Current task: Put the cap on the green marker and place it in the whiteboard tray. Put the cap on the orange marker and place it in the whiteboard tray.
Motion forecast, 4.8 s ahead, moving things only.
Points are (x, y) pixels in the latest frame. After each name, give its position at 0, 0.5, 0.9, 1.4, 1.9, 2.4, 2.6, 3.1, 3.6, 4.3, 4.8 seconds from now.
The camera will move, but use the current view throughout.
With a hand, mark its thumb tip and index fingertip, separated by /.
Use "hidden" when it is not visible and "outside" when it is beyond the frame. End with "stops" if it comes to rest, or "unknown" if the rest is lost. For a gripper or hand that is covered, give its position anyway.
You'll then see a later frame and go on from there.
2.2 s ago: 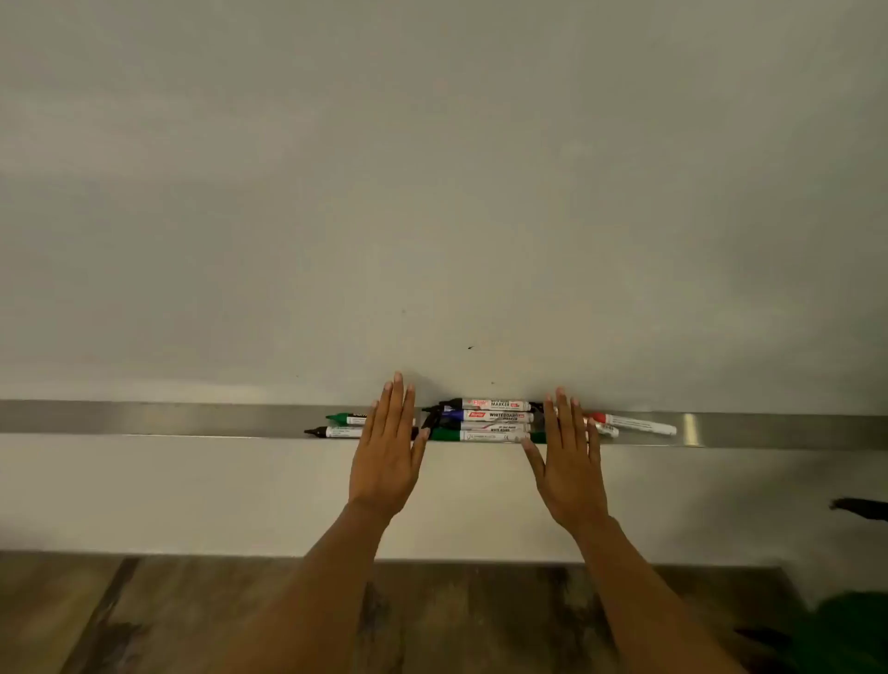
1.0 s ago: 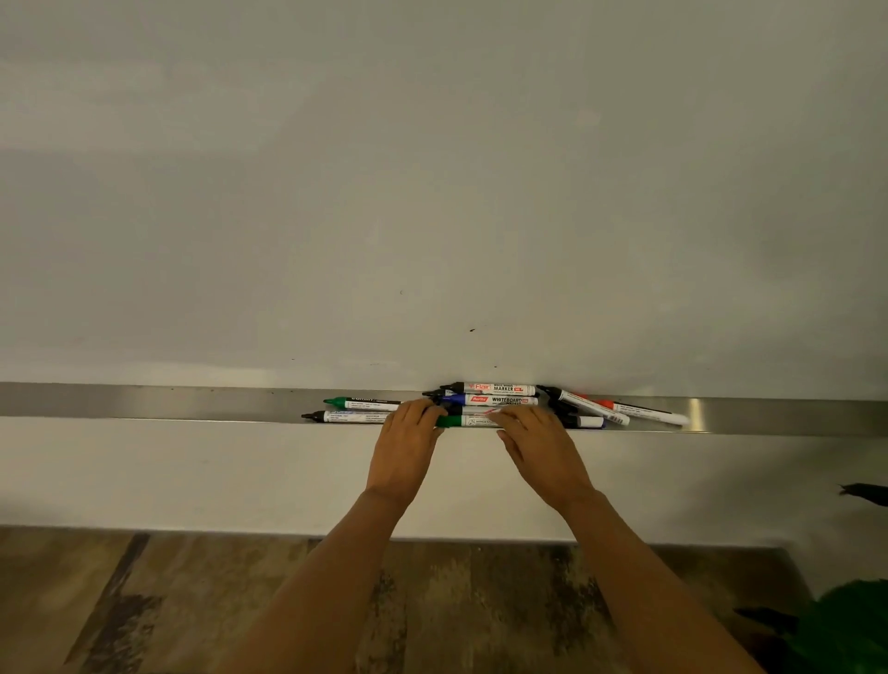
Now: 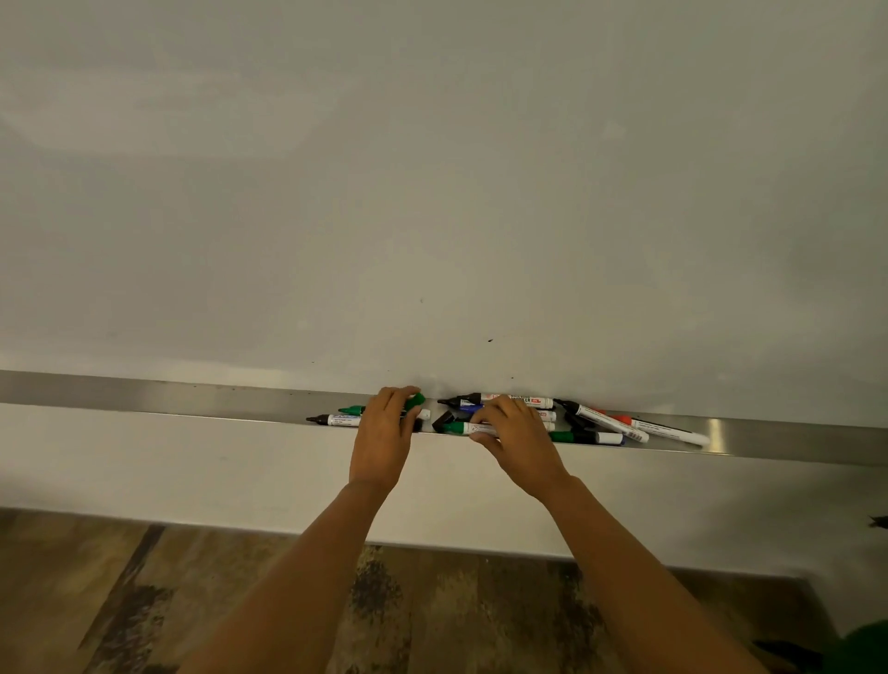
green marker: (486, 429) (518, 363) (530, 333) (534, 330) (534, 335) (567, 353) (670, 389) (717, 428) (750, 442) stops
green marker cap: (413, 400) (444, 358) (465, 330) (477, 326) (494, 331) (534, 350) (635, 384) (686, 421) (692, 424) (701, 428) (701, 428)
orange marker: (662, 431) (662, 431) (662, 431) (662, 431) (662, 431) (662, 431) (662, 431) (662, 431) (662, 420) (629, 423) (638, 421)
left hand: (415, 406)/(415, 389) (446, 363)/(440, 345) (461, 332)/(461, 319) (475, 329)/(480, 312) (480, 333)/(488, 321) (498, 355)/(500, 343) (466, 372)/(467, 363) (446, 396)/(448, 391) (456, 392)/(458, 387) (457, 391)/(459, 390) (457, 394)/(462, 394)
right hand: (472, 429)/(474, 422) (511, 367)/(509, 351) (525, 338)/(522, 318) (530, 330)/(524, 311) (526, 332)/(519, 315) (564, 356)/(556, 350) (669, 393)/(663, 390) (731, 446)/(720, 431) (672, 437)/(672, 425) (623, 434)/(614, 416) (648, 436)/(637, 418)

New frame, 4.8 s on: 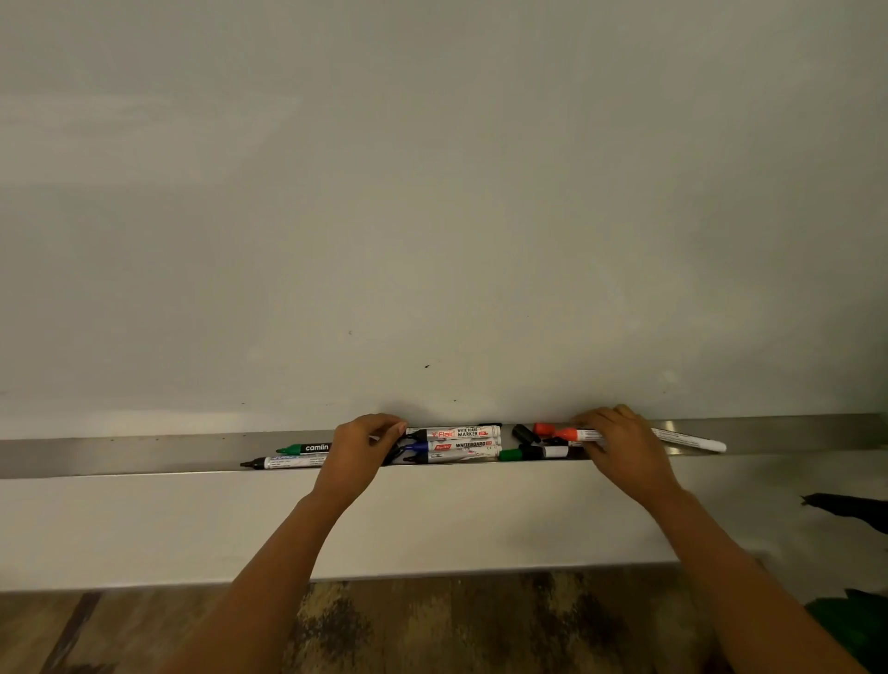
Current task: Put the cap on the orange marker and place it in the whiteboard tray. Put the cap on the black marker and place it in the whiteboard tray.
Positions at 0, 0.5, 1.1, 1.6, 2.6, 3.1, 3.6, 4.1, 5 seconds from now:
orange marker: (579, 434) (547, 436) (478, 409) (472, 397) (466, 401) (585, 429) hidden hidden (595, 439)
orange marker cap: hidden hidden (440, 390) (412, 388) (418, 400) (551, 429) stops
left hand: (399, 423)/(405, 423) (400, 424)/(404, 423) (436, 382)/(459, 388) (408, 374)/(419, 373) (426, 391)/(436, 380) (398, 423)/(400, 415) (386, 438)/(390, 431) (387, 437)/(389, 433) (408, 407)/(411, 407)
right hand: (592, 445)/(580, 429) (552, 453)/(546, 441) (450, 398)/(449, 386) (473, 397)/(463, 382) (463, 387)/(452, 375) (607, 442)/(582, 420) (563, 441)/(554, 435) (530, 451)/(539, 448) (461, 440)/(459, 422)

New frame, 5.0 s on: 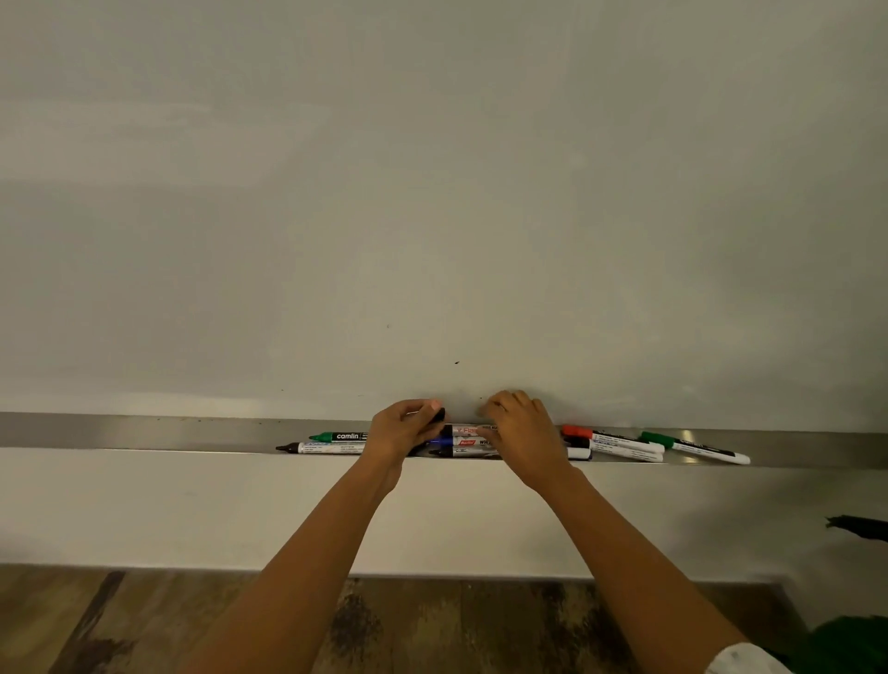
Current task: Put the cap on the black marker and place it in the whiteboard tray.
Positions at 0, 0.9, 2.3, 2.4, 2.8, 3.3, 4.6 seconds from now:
black marker with red logo: (472, 431) (492, 385) (488, 343) (487, 341) (505, 374) (682, 433) (708, 438)
black marker cap: (436, 414) (422, 393) (447, 338) (445, 337) (469, 370) (651, 427) hidden
black marker with white barrel: (617, 450) (617, 450) (617, 450) (617, 450) (617, 450) (617, 450) (615, 413)
left hand: (437, 400)/(439, 401) (420, 379)/(428, 377) (445, 344)/(450, 328) (446, 344)/(448, 326) (451, 364)/(448, 350) (423, 395)/(426, 389) (424, 411)/(427, 407)
right hand: (485, 437)/(483, 419) (505, 400)/(498, 373) (489, 344)/(481, 325) (486, 340)/(477, 324) (507, 377)/(499, 369) (713, 450)/(698, 433) (613, 429)/(607, 412)

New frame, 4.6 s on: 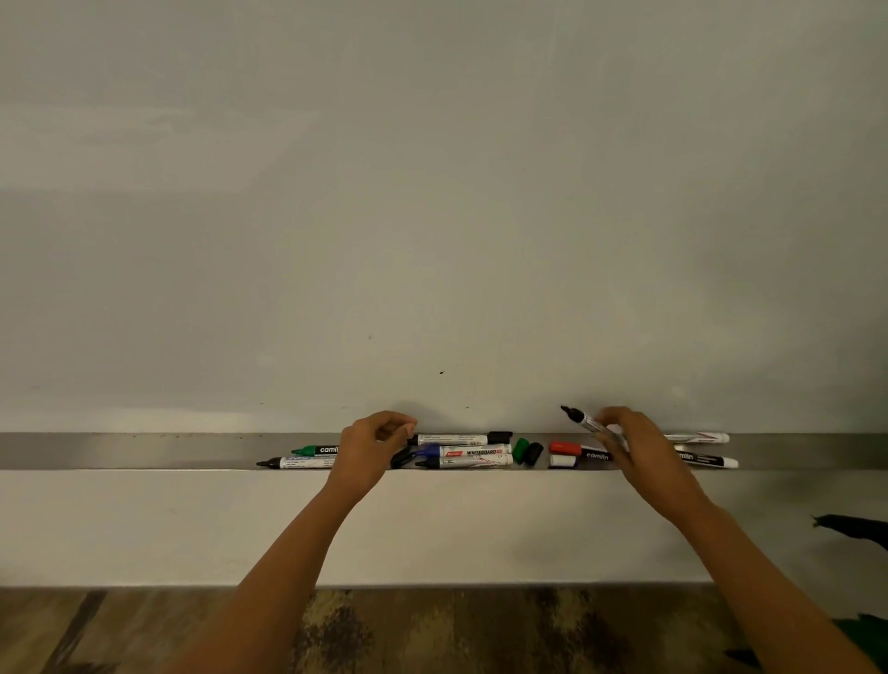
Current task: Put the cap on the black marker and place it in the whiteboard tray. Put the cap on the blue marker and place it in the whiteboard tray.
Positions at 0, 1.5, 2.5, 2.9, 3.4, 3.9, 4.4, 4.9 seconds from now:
black marker with white barrel: (599, 428) (488, 384) (484, 367) (499, 370) (605, 430) (613, 437) (621, 444) (621, 444)
black marker cap: (533, 453) (413, 392) (436, 367) (451, 367) (570, 427) (575, 439) stops
blue and white marker cap: (562, 460) (562, 460) (562, 460) (562, 460) (562, 460) (562, 460) (562, 463) (513, 445)
left hand: (409, 422)/(412, 419) (410, 382)/(417, 372) (438, 370)/(438, 346) (453, 372)/(454, 350) (431, 397)/(432, 388) (414, 423)/(416, 419) (417, 428)/(419, 425) (432, 422)/(435, 417)
right hand: (601, 437)/(595, 420) (491, 394)/(479, 383) (481, 365)/(469, 347) (489, 363)/(478, 350) (610, 441)/(595, 422) (596, 453)/(580, 439) (554, 456)/(548, 455) (553, 450)/(547, 452)

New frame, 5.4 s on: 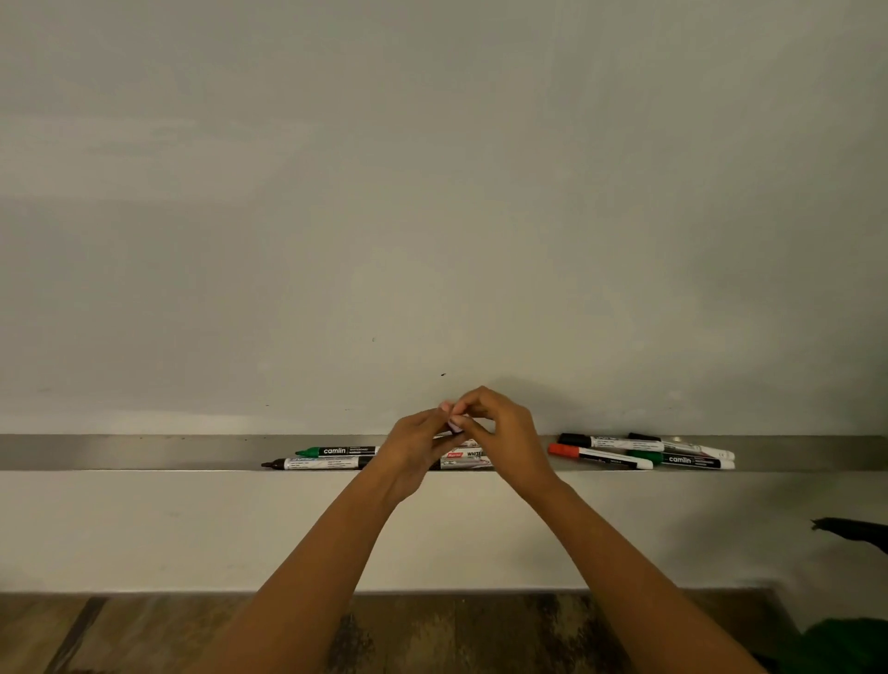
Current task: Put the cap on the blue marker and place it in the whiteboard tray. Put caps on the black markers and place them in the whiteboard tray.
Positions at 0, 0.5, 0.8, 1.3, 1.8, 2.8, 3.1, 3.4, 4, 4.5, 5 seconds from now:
blue marker: (463, 452) (471, 451) (482, 450) (496, 404) (498, 344) (477, 380) (478, 434) (467, 440) (474, 446) stops
blue and white marker cap: (454, 421) (403, 416) (407, 420) (415, 397) (422, 351) (433, 374) (444, 437) (435, 439) stops
black marker with silver barrel: (463, 464) (463, 464) (463, 464) (463, 464) (463, 464) (463, 464) (463, 464) (463, 464) (466, 465) (492, 443) (495, 357)
black marker cap: (399, 462) (399, 462) (399, 462) (399, 462) (399, 462) (399, 462) (399, 462) (399, 462) (400, 464) (400, 441) (416, 368)
left hand: (449, 400)/(471, 414) (396, 395)/(413, 402) (408, 395)/(423, 403) (424, 398)/(423, 388) (428, 353)/(430, 337) (437, 371)/(435, 354) (424, 401)/(419, 384) (405, 427)/(406, 418) (401, 463)/(407, 445) (397, 442)/(405, 431) (411, 357)/(423, 361)
right hand: (457, 412)/(456, 413) (487, 449)/(473, 441) (494, 446)/(488, 436) (507, 411)/(499, 399) (524, 353)/(509, 332) (480, 385)/(474, 372) (495, 439)/(480, 426) (495, 457)/(483, 450) (471, 467)/(472, 453) (504, 448)/(495, 436) (506, 362)/(495, 345)

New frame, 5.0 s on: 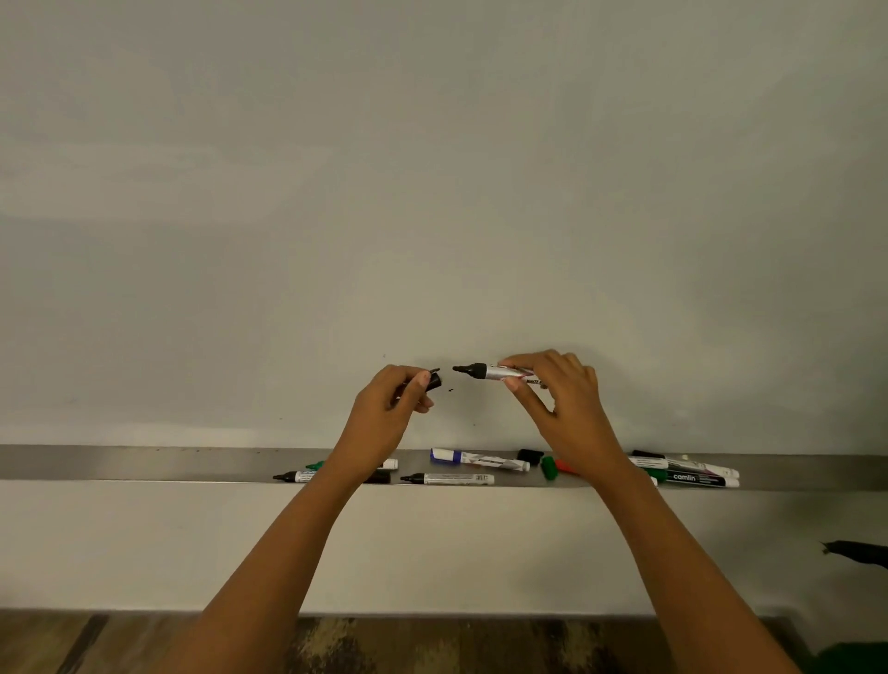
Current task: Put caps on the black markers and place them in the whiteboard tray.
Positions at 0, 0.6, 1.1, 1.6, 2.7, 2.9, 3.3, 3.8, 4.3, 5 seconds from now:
black marker with silver barrel: (502, 372) (484, 379) (481, 415) (464, 464) (474, 472) stops
black marker cap: (427, 382) (444, 378) (446, 410) (436, 464) stops
black marker with blue logo: (450, 479) (450, 479) (450, 479) (450, 479) (469, 429) (486, 395) (492, 368) (490, 362) (493, 358) (483, 384)
black marker cap: (379, 477) (379, 477) (379, 477) (379, 477) (379, 472) (388, 432) (408, 368) (424, 365) (423, 344) (442, 371)
left hand: (422, 373)/(433, 376) (436, 374)/(441, 367) (438, 395)/(438, 385) (387, 445)/(392, 440) (379, 469)/(384, 463) (389, 432)/(396, 424) (410, 374)/(414, 354) (431, 372)/(438, 346) (410, 339)/(421, 339) (436, 368)/(438, 356)
right hand: (513, 377)/(502, 362) (490, 380)/(478, 362) (484, 417)/(473, 406) (491, 475)/(473, 472) (491, 443)/(491, 440) (505, 420)/(496, 399) (511, 382)/(499, 361) (506, 373)/(497, 351) (503, 370)/(497, 348) (495, 382)/(482, 385)

